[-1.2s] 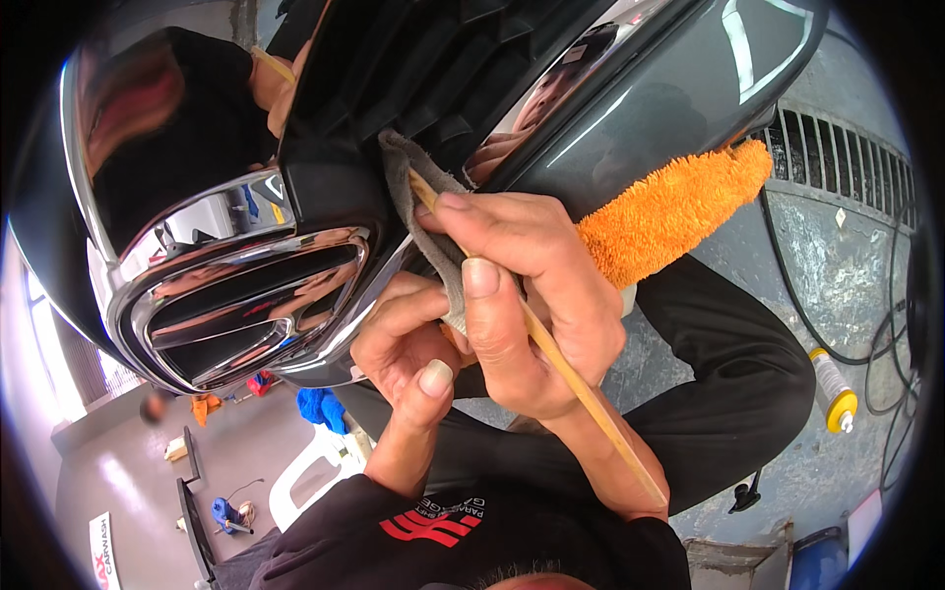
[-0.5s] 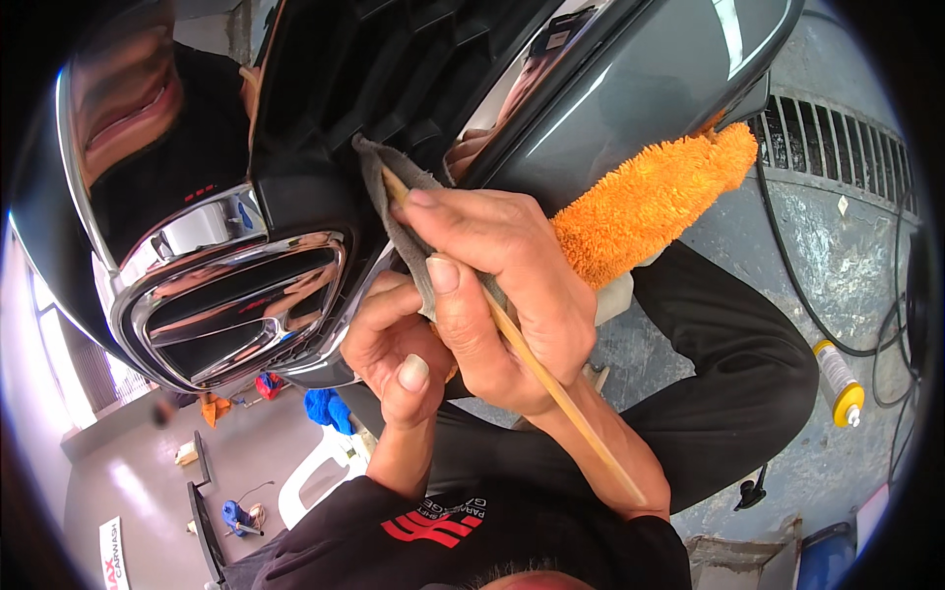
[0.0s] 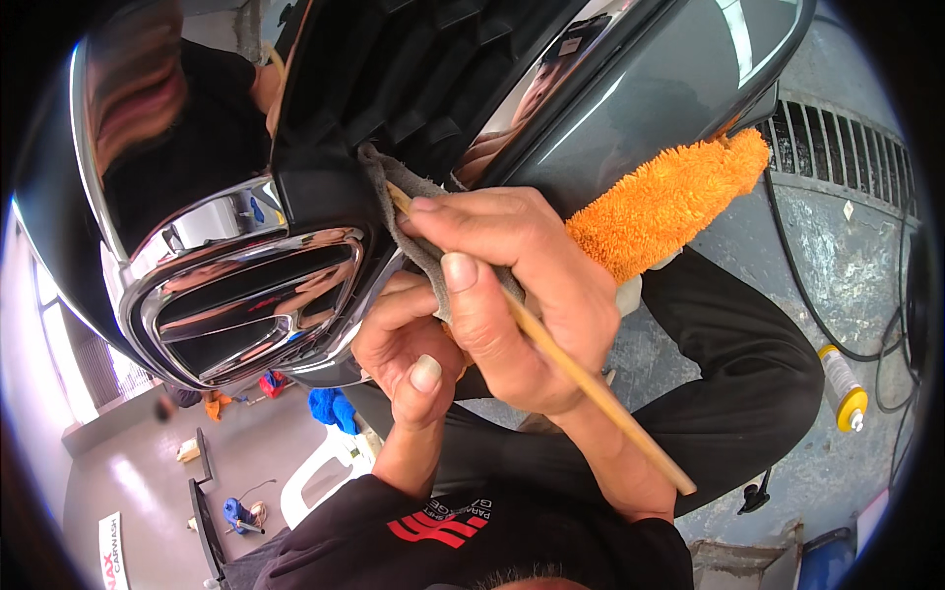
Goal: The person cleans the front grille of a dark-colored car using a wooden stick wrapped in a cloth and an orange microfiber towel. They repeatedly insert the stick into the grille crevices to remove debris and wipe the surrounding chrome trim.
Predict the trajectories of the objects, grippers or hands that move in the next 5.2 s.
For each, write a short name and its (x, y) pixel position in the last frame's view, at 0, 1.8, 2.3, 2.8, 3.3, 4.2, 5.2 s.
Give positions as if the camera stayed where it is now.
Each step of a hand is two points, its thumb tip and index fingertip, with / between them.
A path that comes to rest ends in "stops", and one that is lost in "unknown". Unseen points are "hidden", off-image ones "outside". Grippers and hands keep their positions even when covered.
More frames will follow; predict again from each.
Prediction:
thin wooden stick: (534, 333) (554, 298) (552, 302) (564, 336) (591, 344) outside (376, 485)
grey cleaning cloth: (419, 248) (446, 267) (437, 267) (474, 264) (471, 253) (480, 482) (414, 504)
left hand: (425, 373)/(436, 279) (430, 386)/(428, 262) (432, 375)/(435, 258) (446, 366)/(448, 268) (528, 321)/(480, 193) (479, 493)/(496, 473) (390, 537)/(422, 542)
right hand: (469, 261)/(435, 211) (469, 243)/(449, 193) (461, 244)/(443, 193) (524, 266)/(523, 210) (473, 163)/(442, 116) outside/(708, 563) (445, 544)/(467, 527)

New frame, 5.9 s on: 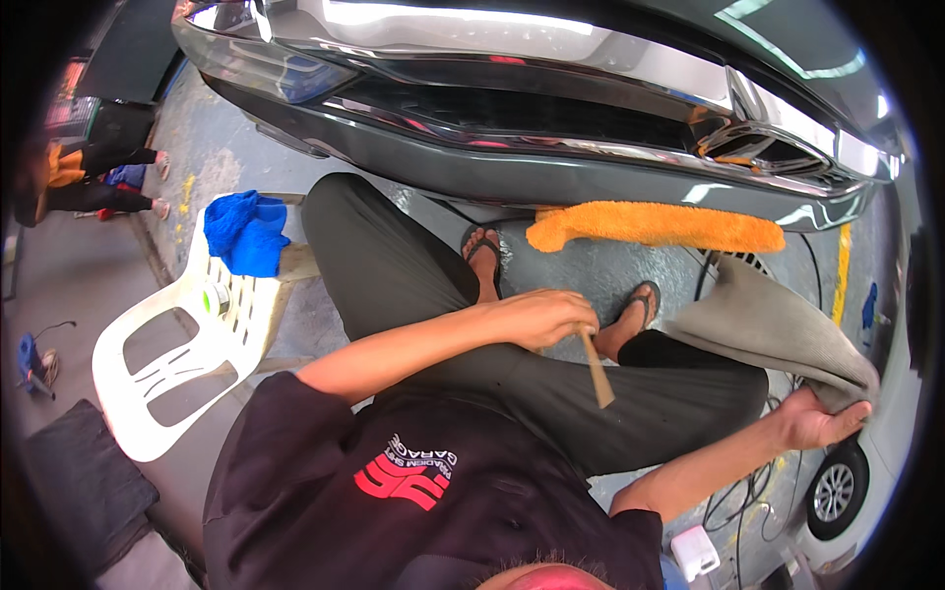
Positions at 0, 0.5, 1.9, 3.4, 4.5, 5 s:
grey cleaning cloth: (768, 327) (775, 285) (779, 302) (789, 201) (759, 258) (757, 253)
left hand: (581, 331)/(592, 329) (536, 369)/(530, 358) (548, 328)/(533, 321) (565, 342)/(549, 339) (614, 291)/(604, 291) (627, 305)/(618, 301)
right hand: (864, 417)/(869, 368) (863, 308)/(853, 302) (838, 233)/(842, 220) (784, 219)/(790, 191) (753, 177)/(767, 155) (745, 179)/(758, 153)

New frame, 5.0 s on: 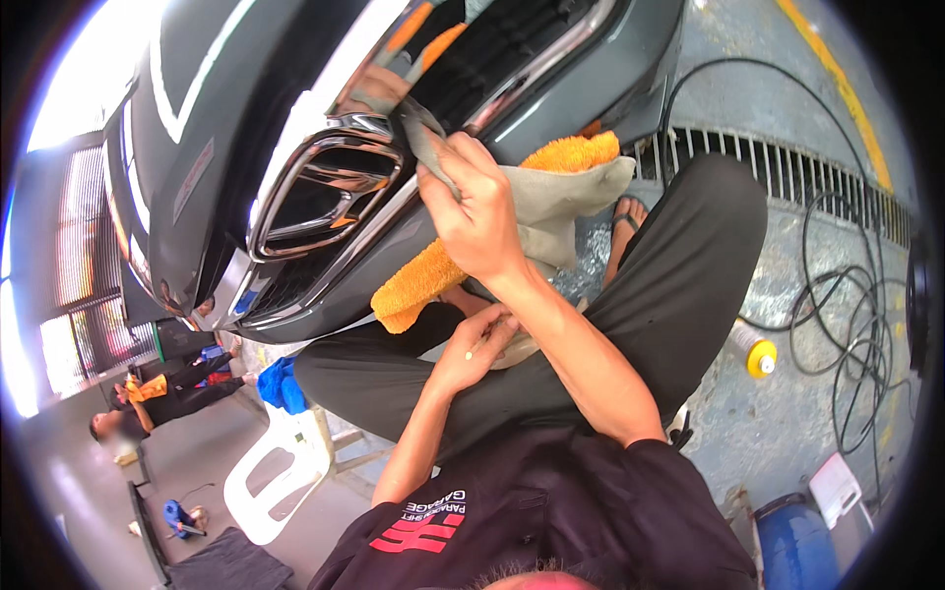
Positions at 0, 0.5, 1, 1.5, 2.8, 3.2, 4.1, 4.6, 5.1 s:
thin wooden stick: hidden (536, 288) (559, 301) (525, 313) (337, 408) (398, 333) (630, 344) (592, 343) (637, 356)
grey cleaning cloth: (543, 199) (506, 222) (528, 207) (529, 219) (460, 315) (497, 305) (454, 379) (366, 352) (390, 371)
left hand: (513, 323)/(519, 318) (524, 306)/(528, 290) (532, 299)/(537, 296) (508, 305)/(522, 297) (373, 346)/(389, 289) (444, 270)/(467, 206) (418, 324)/(422, 297) (351, 305)/(389, 233) (355, 314)/(396, 222)
right hand: (423, 171)/(416, 129) (470, 109)/(456, 97) (485, 79)/(468, 75) (531, 126)/(505, 103) (457, 329)/(468, 294) (481, 311)/(486, 293) (504, 331)/(510, 299) (476, 278)/(449, 223) (539, 311)/(565, 288)

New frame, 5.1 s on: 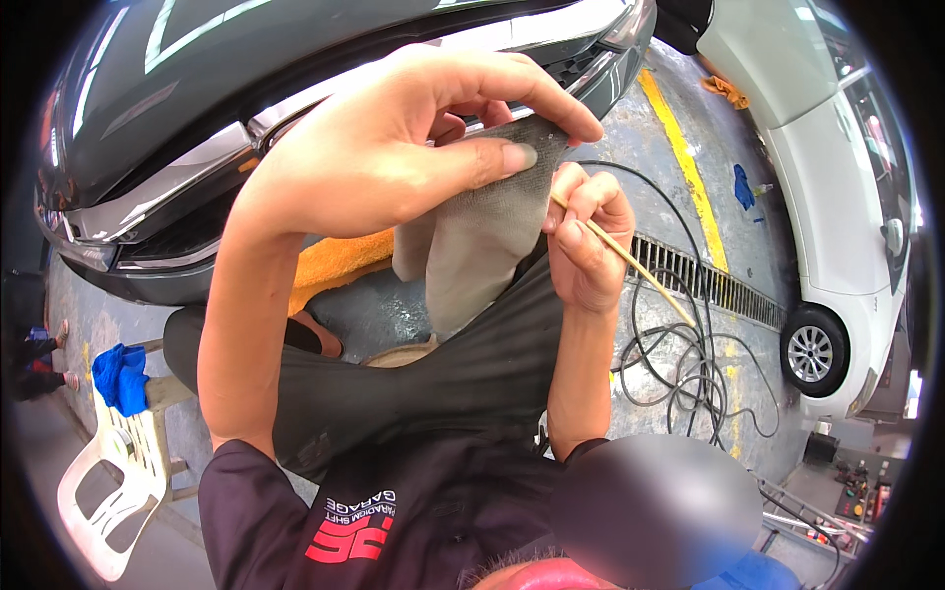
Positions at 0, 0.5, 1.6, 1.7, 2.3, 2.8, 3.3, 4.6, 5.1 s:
thin wooden stick: (617, 249) (628, 244) (553, 261) (535, 279) (461, 233) (479, 203) (470, 215) (462, 226) (479, 234)
grey cleaning cloth: (480, 233) (479, 226) (480, 207) (463, 207) (419, 162) (420, 157) (421, 148) stops
left hand: (521, 168)/(576, 137) (507, 183)/(588, 171) (475, 203)/(490, 190) (454, 207)/(471, 196) (397, 161)/(418, 147) (432, 165)/(417, 137) (422, 166)/(423, 142) (459, 183)/(416, 146) (464, 199)/(428, 161)
right hand: (569, 222)/(571, 221) (571, 210)/(546, 176) (494, 201)/(508, 193) (480, 212)/(477, 192) (423, 174)/(433, 162) (434, 166)/(438, 151) (430, 170)/(437, 156) (424, 169)/(429, 157) (432, 178)/(436, 159)

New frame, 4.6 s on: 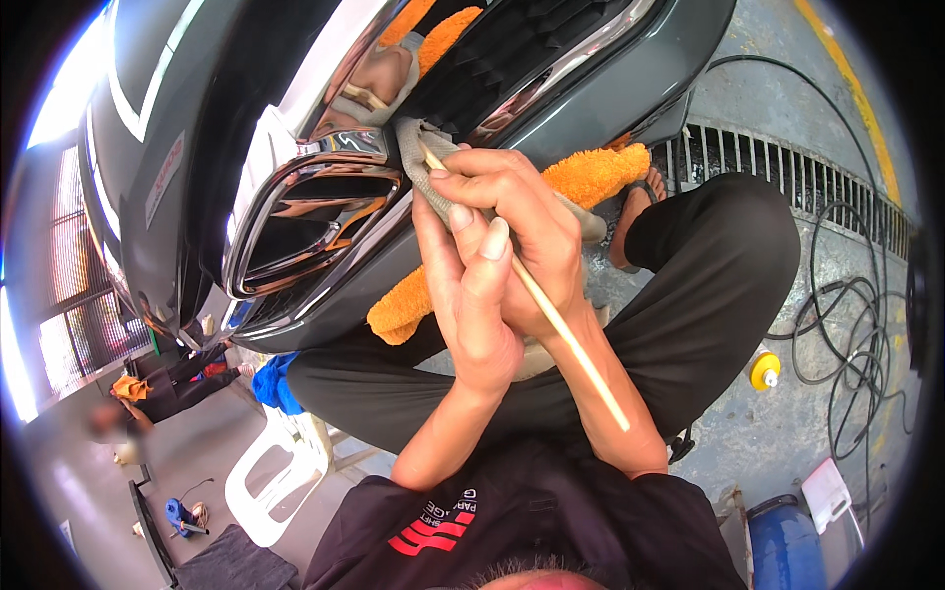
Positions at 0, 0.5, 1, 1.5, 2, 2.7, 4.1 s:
thin wooden stick: (529, 283) (552, 298) (572, 283) (589, 288) (609, 276) (692, 251) (585, 309)
grey cleaning cloth: (431, 174) (442, 173) (446, 190) (421, 170) (446, 180) (517, 246) (447, 313)
left hand: (495, 235)/(444, 158) (512, 254)/(472, 170) (525, 244)/(446, 170) (494, 217)/(446, 150) (540, 230)/(463, 158) (500, 239)/(479, 190) (357, 393)/(310, 351)
right hand: (452, 207)/(448, 190) (467, 219)/(460, 190) (469, 200)/(467, 173) (445, 173)/(438, 147) (484, 168)/(469, 151) (587, 164)/(557, 167) (518, 236)/(531, 195)

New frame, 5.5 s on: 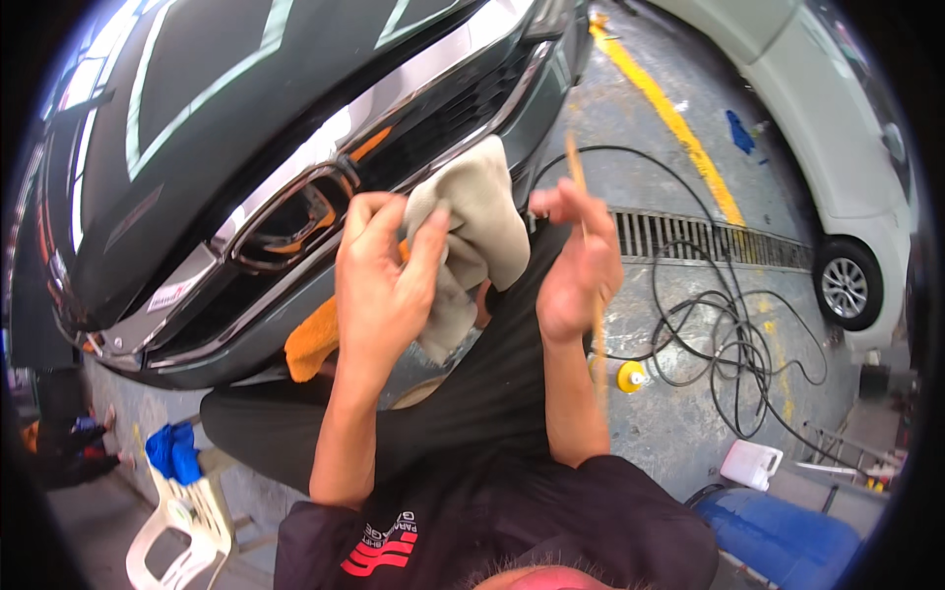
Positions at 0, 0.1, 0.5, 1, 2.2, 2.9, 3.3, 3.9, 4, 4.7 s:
thin wooden stick: (594, 273) (552, 303) (536, 304) (449, 298) (444, 275) (468, 270) (447, 284) (438, 294) (436, 289) (438, 287)
grey cleaning cloth: (470, 236) (445, 226) (453, 215) (393, 232) (383, 212) (386, 219) (375, 216) stops
left hand: (441, 217)/(422, 221) (448, 212)/(423, 214) (438, 269)/(459, 201) (381, 285)/(372, 234) (401, 280)/(360, 231) (401, 270)/(358, 226) (386, 273)/(345, 229) (381, 278)/(349, 239) (381, 281)/(347, 242) (375, 267)/(343, 232)
right hand: (572, 240)/(544, 193) (558, 275)/(515, 238) (486, 257)/(464, 247) (398, 257)/(394, 241) (383, 222)/(382, 208) (397, 230)/(394, 214) (381, 232)/(376, 216) (378, 234)/(369, 216) (378, 238)/(368, 220) (378, 223)/(363, 208)

